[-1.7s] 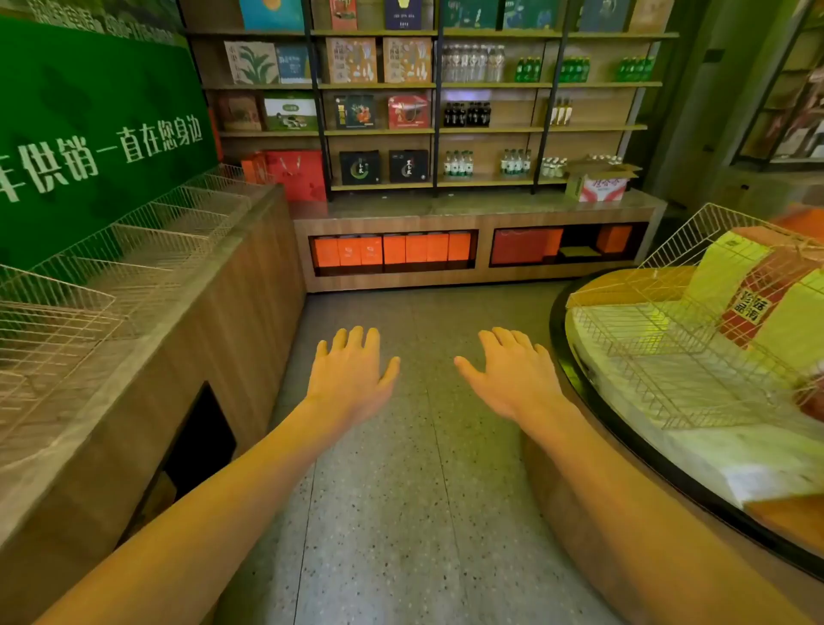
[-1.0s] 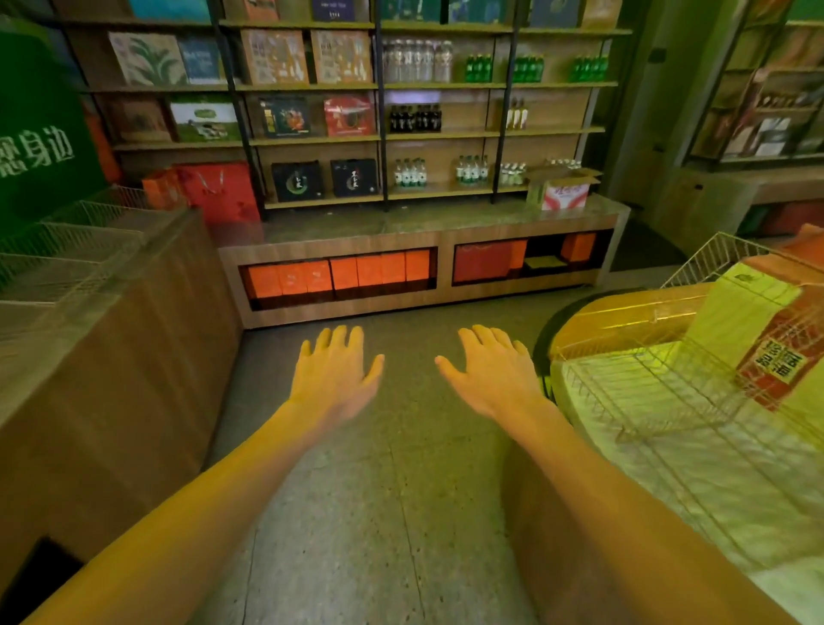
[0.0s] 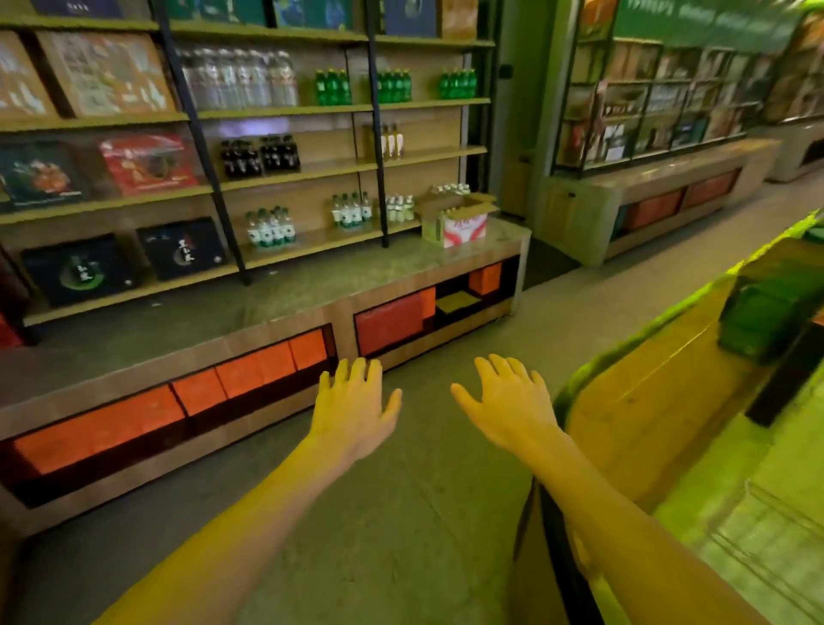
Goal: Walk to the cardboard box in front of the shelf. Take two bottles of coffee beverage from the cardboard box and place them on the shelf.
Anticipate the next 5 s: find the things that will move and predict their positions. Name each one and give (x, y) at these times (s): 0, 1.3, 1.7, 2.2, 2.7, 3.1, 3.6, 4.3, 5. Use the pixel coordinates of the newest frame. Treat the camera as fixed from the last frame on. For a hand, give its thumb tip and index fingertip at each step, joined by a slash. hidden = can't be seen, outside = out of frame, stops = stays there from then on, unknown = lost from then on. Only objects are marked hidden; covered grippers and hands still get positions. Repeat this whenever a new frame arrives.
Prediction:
Nescafe coffee bottle: hidden hidden hidden hidden hidden hidden (455, 212) (455, 223) (456, 180)
Nescafe coffee bottle: hidden hidden hidden (463, 216) (463, 216) (463, 216) (463, 218) (462, 222) (464, 182)
left hand: (398, 390)/(375, 366) (483, 204)/(475, 204) (492, 191)/(486, 193) (478, 187)/(470, 188) (462, 184)/(455, 188) (459, 189)/(450, 193) (457, 207)/(449, 212) (459, 225)/(454, 225) (460, 184)/(457, 184)
right hand: (456, 381)/(479, 356) (507, 196)/(517, 198) (511, 184)/(518, 184) (494, 177)/(499, 176) (473, 174)/(475, 176) (464, 182)/(465, 185) (459, 205)/(460, 210) (461, 222)/(456, 222) (461, 185)/(459, 184)

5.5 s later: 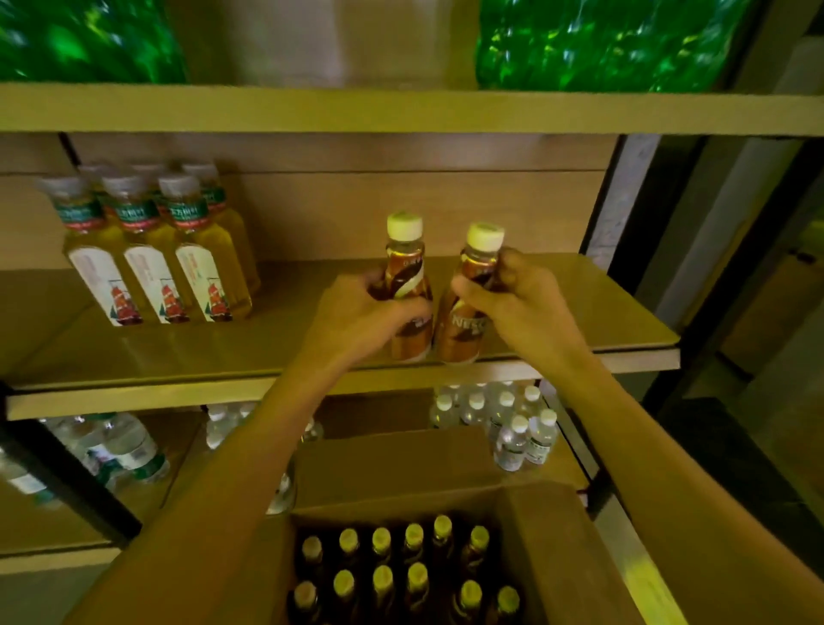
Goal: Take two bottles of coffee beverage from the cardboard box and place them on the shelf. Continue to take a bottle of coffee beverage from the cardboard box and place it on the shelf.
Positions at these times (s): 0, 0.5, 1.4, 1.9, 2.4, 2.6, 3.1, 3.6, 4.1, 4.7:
Nescafe coffee bottle: (408, 291) (378, 282) (370, 246) (367, 224) stops
Nescafe coffee bottle: (469, 295) (421, 283) (409, 246) (401, 224) stops
left hand: (431, 306)/(419, 285) (394, 292)/(385, 271) (383, 283)/(368, 260) (377, 260)/(362, 241) (377, 262)/(354, 255) (370, 270)/(345, 259) (380, 384)/(355, 358) (393, 553)/(374, 520) (405, 582)/(382, 558) (389, 598)/(390, 569)
right hand: (456, 284)/(461, 269) (404, 267)/(414, 254) (390, 283)/(410, 258) (386, 256)/(408, 238) (392, 254)/(418, 233) (401, 272)/(423, 252) (445, 389)/(465, 362) (439, 558)/(455, 525) (407, 583)/(414, 573) (410, 587)/(413, 564)

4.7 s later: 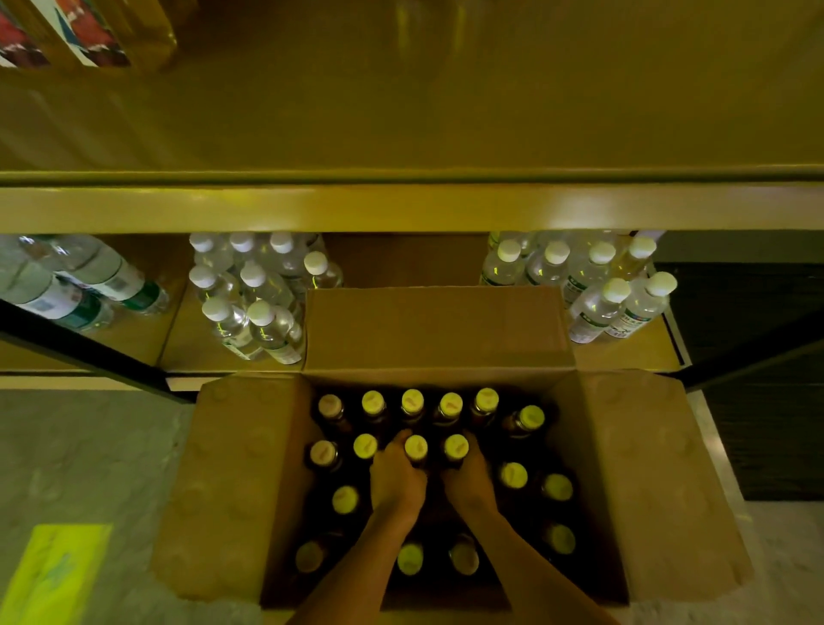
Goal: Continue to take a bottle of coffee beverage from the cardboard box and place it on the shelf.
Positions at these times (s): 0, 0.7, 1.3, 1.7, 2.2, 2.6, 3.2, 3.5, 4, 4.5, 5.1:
Nescafe coffee bottle: (416, 459) (415, 427) outside (433, 4) (427, 2) (429, 11) outside outside stops
Nescafe coffee bottle: (455, 457) (476, 429) (653, 74) (542, 27) (525, 33) (522, 43) outside outside outside outside outside
left hand: (417, 463)/(420, 435) (448, 458)/(433, 426) (589, 35)/outside (488, 3)/outside (470, 76)/outside (465, 62)/outside outside outside outside (433, 40)/outside (450, 422)/(424, 355)
right hand: (442, 455)/(447, 433) (449, 452)/(472, 416) (685, 52)/(749, 1) outside (469, 80)/outside (476, 90)/outside (458, 6)/outside outside outside (510, 72)/(562, 44) (500, 428)/(524, 399)

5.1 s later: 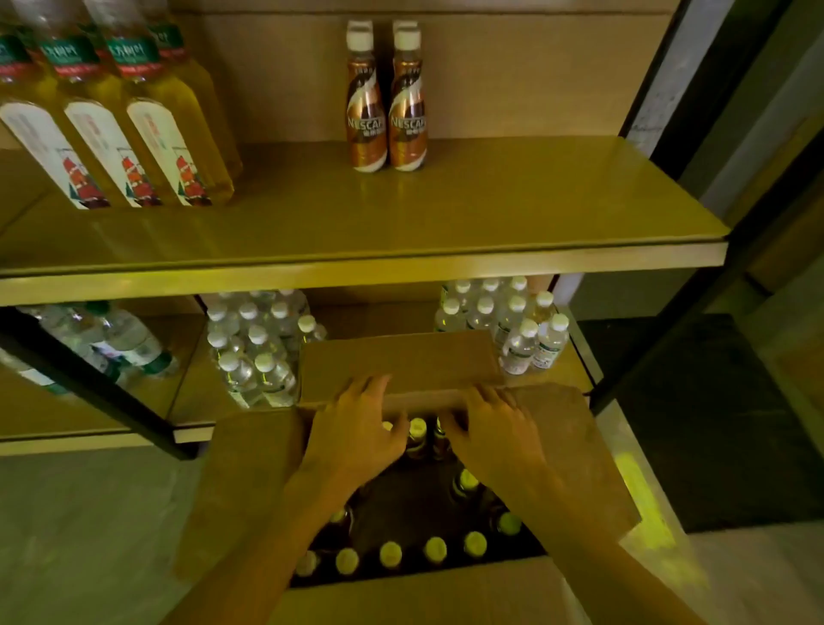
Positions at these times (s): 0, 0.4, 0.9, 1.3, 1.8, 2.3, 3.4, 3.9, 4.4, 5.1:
Nescafe coffee bottle: (353, 470) (353, 470) (353, 475) (356, 479) (363, 476) (381, 385) (372, 176) (372, 173) (370, 166) (373, 141)
Nescafe coffee bottle: (465, 486) (465, 486) (467, 490) (462, 485) (450, 472) (459, 398) (424, 175) (425, 176) (422, 169) (420, 140)
left hand: (408, 404)/(389, 366) (412, 485)/(394, 458) (376, 470)/(359, 486) (383, 476)/(356, 486) (390, 478)/(372, 477) (415, 406)/(399, 377) (387, 198)/(375, 162) (388, 211)/(355, 171) (379, 197)/(359, 160) (374, 173)/(358, 144)
right hand: (442, 410)/(459, 395) (454, 470)/(470, 461) (447, 491)/(467, 480) (442, 491)/(456, 471) (433, 480)/(444, 461) (434, 410)/(456, 381) (397, 179)/(416, 157) (413, 220)/(431, 171) (406, 204)/(426, 161) (406, 173)/(423, 138)

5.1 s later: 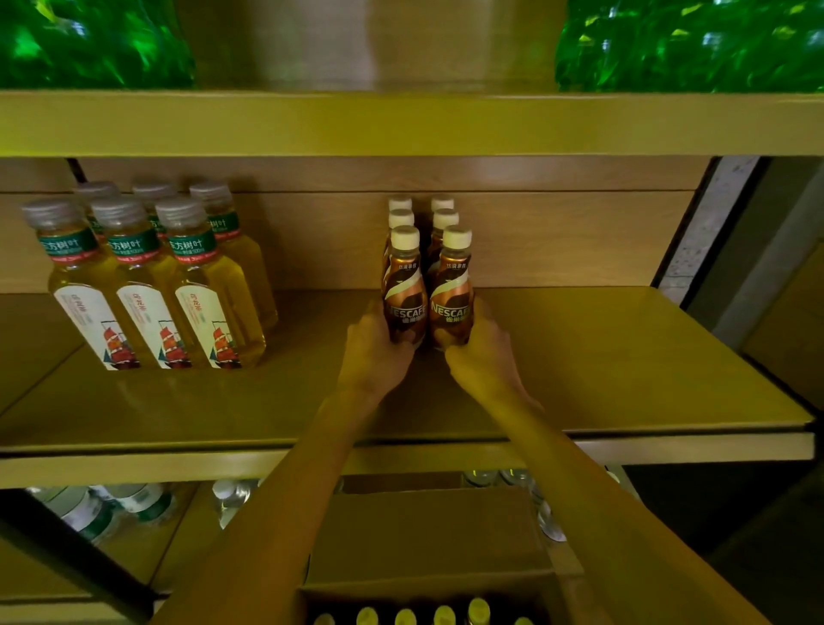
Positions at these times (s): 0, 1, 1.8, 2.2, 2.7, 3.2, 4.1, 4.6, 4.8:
Nescafe coffee bottle: (406, 290) (406, 264) stops
Nescafe coffee bottle: (452, 290) (444, 265) stops
Nescafe coffee bottle: (406, 617) (406, 617) (406, 617) outside outside outside (422, 362) (414, 345) (414, 343)
Nescafe coffee bottle: (479, 612) (479, 612) (479, 612) (479, 623) outside outside (488, 372) (470, 348) (470, 345)
left hand: (408, 336)/(393, 304) (429, 564)/(399, 498) outside/(406, 620) outside/(406, 614) outside/(408, 617) outside (459, 385)/(439, 334) (442, 354)/(421, 315) (447, 375)/(415, 328)
right hand: (441, 335)/(458, 300) (489, 556)/(511, 520) outside outside/(486, 609) outside/(480, 611) outside/(476, 620) (472, 381)/(488, 379) (458, 351)/(465, 330) (467, 356)/(474, 317)

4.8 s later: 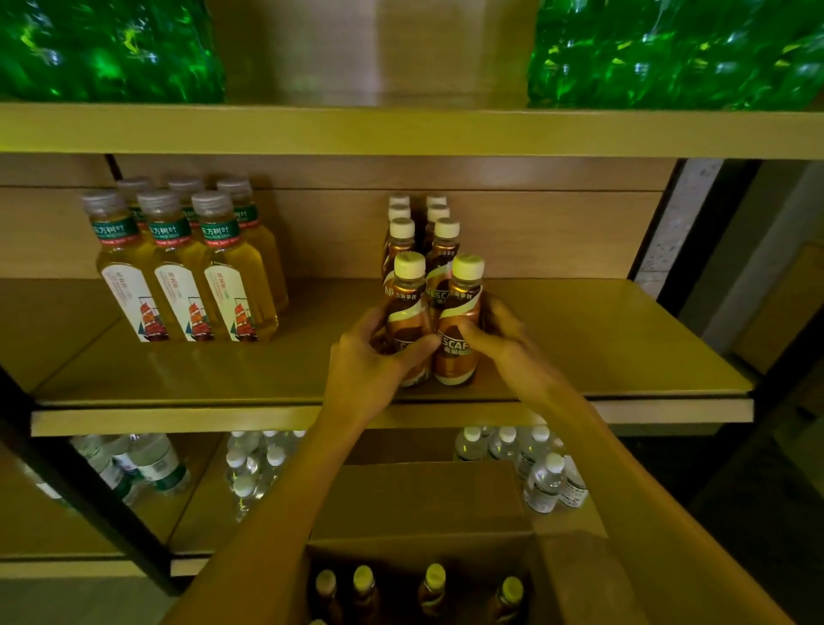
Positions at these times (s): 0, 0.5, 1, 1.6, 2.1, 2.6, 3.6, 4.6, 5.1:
Nescafe coffee bottle: (409, 321) (410, 320) (407, 312) (402, 299) (402, 291) stops
Nescafe coffee bottle: (458, 322) (458, 318) (456, 309) (450, 298) (447, 289) stops
Nescafe coffee bottle: (366, 591) (366, 591) (366, 591) (366, 591) (366, 591) (366, 591) (368, 589) (399, 537) (412, 352)
Nescafe coffee bottle: (434, 590) (434, 590) (434, 590) (434, 590) (434, 590) (434, 590) (434, 590) (468, 537) (478, 357)
left hand: (435, 339)/(409, 302) (433, 367)/(397, 333) (428, 350)/(389, 323) (421, 337)/(390, 311) (421, 379)/(387, 352) (421, 562)/(393, 524) (394, 592)/(380, 594) (434, 559)/(416, 535) (443, 377)/(413, 339)
right hand: (451, 321)/(460, 293) (441, 364)/(470, 320) (442, 353)/(470, 304) (437, 340)/(467, 293) (451, 388)/(471, 363) (457, 555)/(473, 525) (408, 602)/(433, 585) (448, 569)/(467, 533) (449, 387)/(478, 363)

